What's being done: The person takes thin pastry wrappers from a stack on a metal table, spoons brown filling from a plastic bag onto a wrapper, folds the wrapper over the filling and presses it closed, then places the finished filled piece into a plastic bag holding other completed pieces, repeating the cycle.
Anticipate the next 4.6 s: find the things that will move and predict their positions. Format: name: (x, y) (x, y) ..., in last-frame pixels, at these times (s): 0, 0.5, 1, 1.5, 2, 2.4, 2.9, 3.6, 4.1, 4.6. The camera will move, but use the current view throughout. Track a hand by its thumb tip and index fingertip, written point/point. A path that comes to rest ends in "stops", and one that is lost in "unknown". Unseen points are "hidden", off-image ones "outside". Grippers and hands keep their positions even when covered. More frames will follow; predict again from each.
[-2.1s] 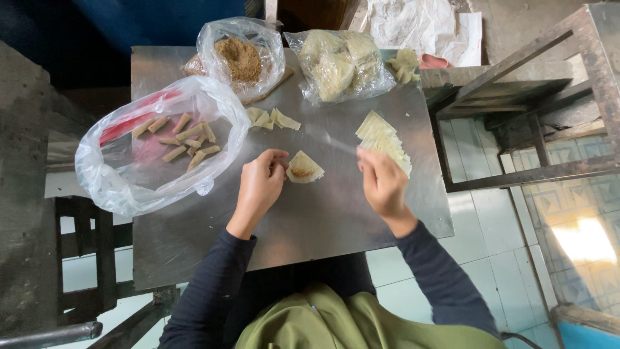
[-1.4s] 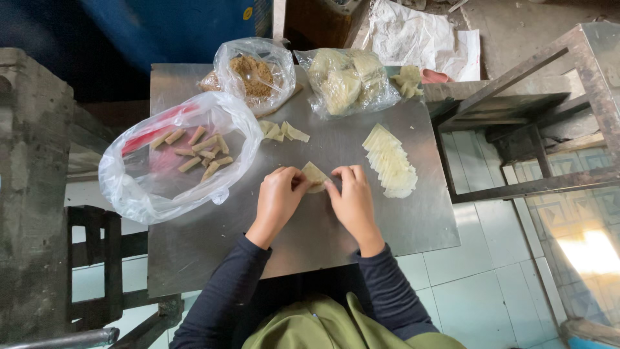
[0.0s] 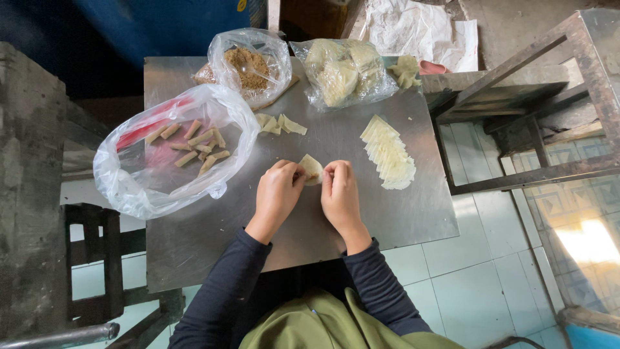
thin pastry wrapper: (310, 171) (309, 164) (308, 165) (306, 164) (307, 165) (306, 163) (308, 163) (306, 157) hidden hidden
left hand: (303, 176)/(301, 173) (303, 174)/(302, 171) (298, 174)/(297, 171) (301, 169)/(299, 165) (298, 177)/(295, 176) (303, 165)/(300, 162) (300, 162)/(301, 160) (298, 144)/(286, 135) (245, 134)/(239, 139) (266, 146)/(259, 144)
right hand: (325, 173)/(328, 171) (318, 184)/(311, 173) (313, 181)/(311, 173) (305, 169)/(307, 165) (312, 174)/(314, 171) (309, 166)/(315, 162) (313, 162)/(315, 160) (309, 144)/(320, 137) (415, 168)/(416, 170) (385, 189)/(387, 186)

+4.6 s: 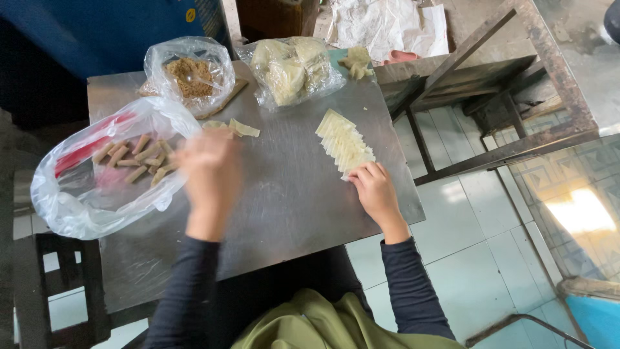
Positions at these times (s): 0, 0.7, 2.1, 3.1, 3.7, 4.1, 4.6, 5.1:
small metal spoon: (203, 84) (203, 84) (203, 84) (203, 84) (211, 79) (215, 77) (211, 81) (251, 102)
thin pastry wrapper: (355, 169) (348, 139) (289, 175) stops
left hand: (225, 152)/(217, 151) (292, 156)/(300, 144) (287, 176)/(288, 168) (276, 173)/(270, 173) (276, 179)/(264, 177) (275, 178)/(264, 177) (274, 179)/(266, 176) (265, 180)/(258, 176)
right hand: (350, 179)/(351, 176) (356, 118)/(355, 118) (302, 166)/(296, 159) (249, 104)/(252, 89) (226, 79)/(225, 79) (230, 79)/(228, 78) (222, 79)/(221, 80) (281, 109)/(274, 109)

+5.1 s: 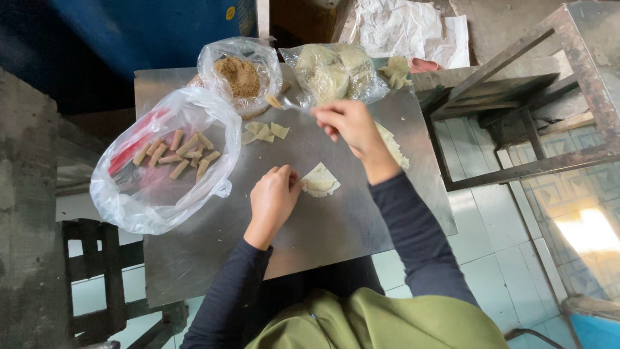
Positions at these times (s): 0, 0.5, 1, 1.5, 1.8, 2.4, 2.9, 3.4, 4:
small metal spoon: (294, 107) (343, 181) (340, 186) (331, 125) (252, 85) stops
left hand: (300, 184)/(293, 180) (298, 190)/(293, 181) (297, 185)/(294, 181) (289, 183)/(290, 176) (302, 187)/(290, 182) (300, 186)/(295, 183) (313, 188)/(315, 186) (309, 195)/(311, 191) (302, 187)/(308, 184)
right hand: (322, 116)/(315, 115) (360, 186)/(354, 182) (368, 195)/(353, 185) (358, 146)/(356, 140) (278, 83)/(284, 70) (337, 184)/(341, 181) (328, 187)/(332, 177) (328, 191)/(318, 182) (320, 195)/(319, 184)

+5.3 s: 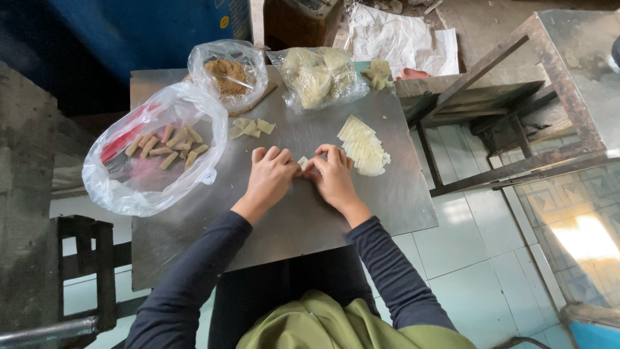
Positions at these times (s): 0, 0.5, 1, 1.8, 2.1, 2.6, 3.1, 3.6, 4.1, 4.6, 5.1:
thin pastry wrapper: (303, 165) (304, 164) (304, 161) hidden hidden (153, 172) stops
thin pastry wrapper: hidden hidden hidden (369, 164) (368, 163) (376, 157) (313, 154) (301, 179) stops
left hand: (294, 176)/(295, 176) (295, 168)/(297, 170) (296, 148)/(290, 136) (226, 142)/(226, 144) (120, 164)/(111, 171) (356, 182)/(368, 169) (267, 131)/(272, 120) (260, 122)/(267, 112) (297, 175)/(295, 164) (289, 182)/(289, 173) (294, 182)/(284, 178)
right hand: (307, 174)/(310, 170) (310, 168)/(310, 165) (307, 147)/(316, 141) (364, 176)/(367, 173) (366, 173)/(370, 169) (384, 152)/(384, 153) (318, 155)/(318, 151) (310, 140)/(309, 135) (308, 164)/(307, 163) (309, 171)/(310, 162) (249, 81)/(254, 80)

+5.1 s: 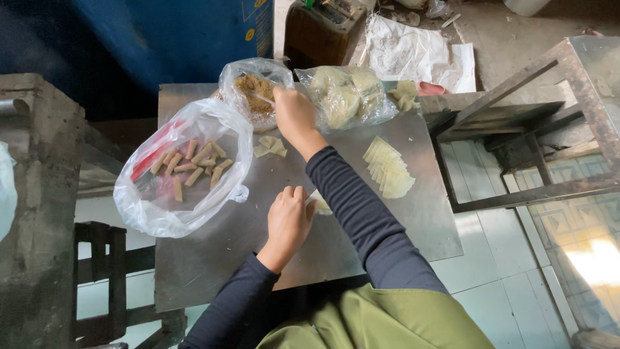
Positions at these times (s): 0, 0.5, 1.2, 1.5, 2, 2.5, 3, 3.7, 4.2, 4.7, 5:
small metal spoon: (263, 98) (267, 96) (272, 93) (278, 95) (340, 189) (347, 204) (343, 210) (351, 209) (265, 98) stops
left hand: (314, 203)/(304, 199) (314, 204)/(303, 199) (312, 202)/(302, 198) (307, 201)/(301, 199) (307, 206)/(297, 199) (306, 205)/(299, 202) (303, 207)/(303, 195) (309, 204)/(314, 199) (298, 207)/(296, 201) (302, 205)/(300, 203) (306, 204)/(306, 201)
right hand: (274, 99)/(279, 98) (282, 86)/(281, 85) (282, 93)/(280, 93) (290, 96)/(287, 97) (361, 194)/(355, 192) (365, 211)/(361, 204) (364, 223)/(352, 212) (377, 223)/(364, 213) (289, 99)/(294, 83) (339, 201)/(342, 196) (342, 199)/(344, 197)

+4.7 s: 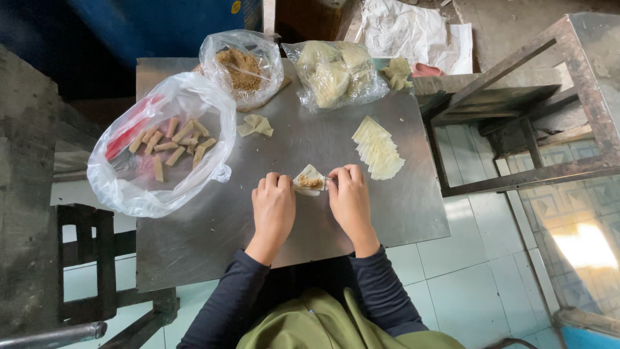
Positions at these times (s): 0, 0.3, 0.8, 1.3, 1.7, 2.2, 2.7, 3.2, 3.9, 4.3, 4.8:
thin pastry wrapper: (310, 181) (312, 181) (314, 181) (312, 179) (311, 176) (310, 177) (310, 176) (309, 175) (308, 171) (310, 171) (307, 160)
left hand: (291, 186)/(289, 184) (295, 184)/(295, 181) (303, 183)/(305, 174) (300, 182)/(301, 172) (304, 182)/(304, 173) (300, 196)/(304, 186) (305, 175)/(299, 174) (300, 183)/(301, 183) (302, 172)/(300, 171) (300, 175)/(303, 173) (301, 145)/(296, 138)
right hand: (329, 182)/(332, 177) (332, 180)/(333, 178) (332, 186)/(332, 182) (322, 185)/(326, 177) (320, 189)/(317, 180) (318, 189)/(312, 181) (313, 177)/(314, 172) (315, 183)/(316, 179) (313, 171)/(318, 169) (316, 170)/(315, 168) (311, 144)/(322, 141)

